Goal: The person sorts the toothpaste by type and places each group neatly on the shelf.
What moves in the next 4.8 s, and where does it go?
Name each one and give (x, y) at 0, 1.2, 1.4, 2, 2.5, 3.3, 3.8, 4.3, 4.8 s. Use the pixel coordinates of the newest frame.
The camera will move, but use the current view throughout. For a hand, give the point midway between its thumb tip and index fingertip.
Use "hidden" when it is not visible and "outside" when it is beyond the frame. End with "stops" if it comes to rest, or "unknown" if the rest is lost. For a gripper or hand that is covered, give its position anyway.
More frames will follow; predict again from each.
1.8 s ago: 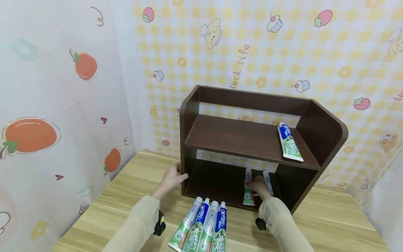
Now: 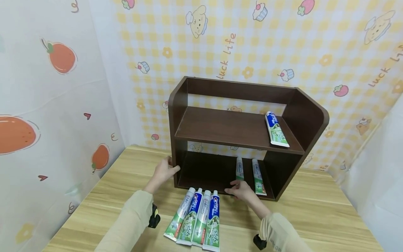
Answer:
blue and green toothpaste tube: (213, 221) (213, 221) (213, 221) (213, 221) (216, 222) (224, 215) (228, 209) (234, 202) (241, 191)
right hand: (226, 189) (212, 208) (212, 209) (211, 213) (213, 214) (222, 205) (225, 196) (231, 188) (238, 177)

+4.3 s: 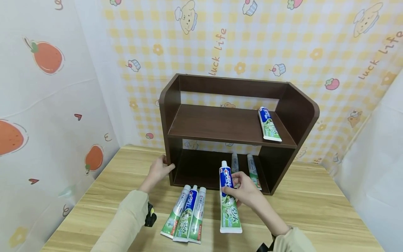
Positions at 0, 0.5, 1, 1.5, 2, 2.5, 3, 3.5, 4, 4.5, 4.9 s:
blue and green toothpaste tube: (229, 198) (235, 187) (238, 177) (241, 156) (241, 139) (238, 128) (238, 121) stops
right hand: (225, 185) (231, 173) (236, 161) (240, 142) (239, 128) (237, 117) (236, 113) (238, 117) (238, 117) (239, 117) (241, 123)

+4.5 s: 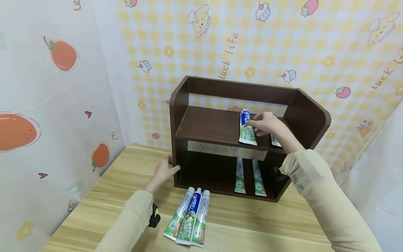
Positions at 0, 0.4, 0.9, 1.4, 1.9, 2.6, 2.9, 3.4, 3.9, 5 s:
right hand: (248, 121) (250, 127) (247, 140) (236, 158) (228, 172) (215, 194) (211, 201) (205, 208) (200, 209) (201, 208)

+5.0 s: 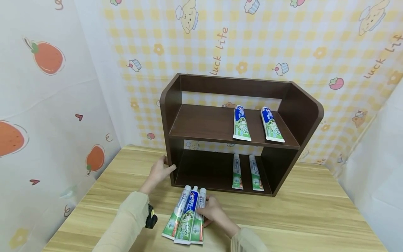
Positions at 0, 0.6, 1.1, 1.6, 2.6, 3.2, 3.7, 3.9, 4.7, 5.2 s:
silver and green toothpaste tube: (199, 216) (206, 214) (212, 199) (216, 186) (217, 172) stops
right hand: (198, 207) (205, 205) (212, 190) (216, 177) (217, 165) (215, 167) (216, 170) (215, 169) (217, 169) (218, 170)

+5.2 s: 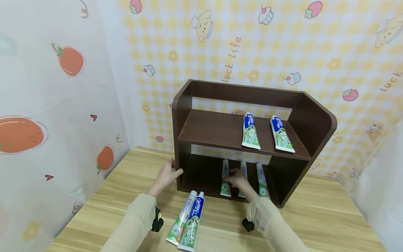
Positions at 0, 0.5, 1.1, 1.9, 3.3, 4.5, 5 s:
blue and green toothpaste tube: (193, 221) (193, 221) (193, 221) (193, 221) (192, 221) (202, 211) (204, 209)
right hand: (225, 176) (217, 184) (209, 196) (198, 210) (192, 211) (200, 198) (201, 195)

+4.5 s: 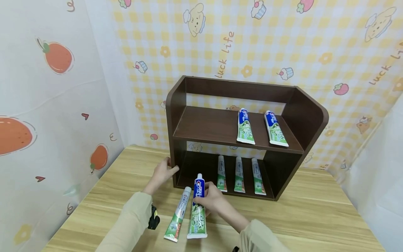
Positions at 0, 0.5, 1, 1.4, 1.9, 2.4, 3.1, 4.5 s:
blue and green toothpaste tube: (198, 207) (200, 205) (200, 202) (199, 196) (199, 180) (200, 160) (205, 138) (206, 122)
right hand: (196, 195) (197, 192) (196, 186) (194, 180) (195, 162) (197, 143) (205, 125) (206, 116)

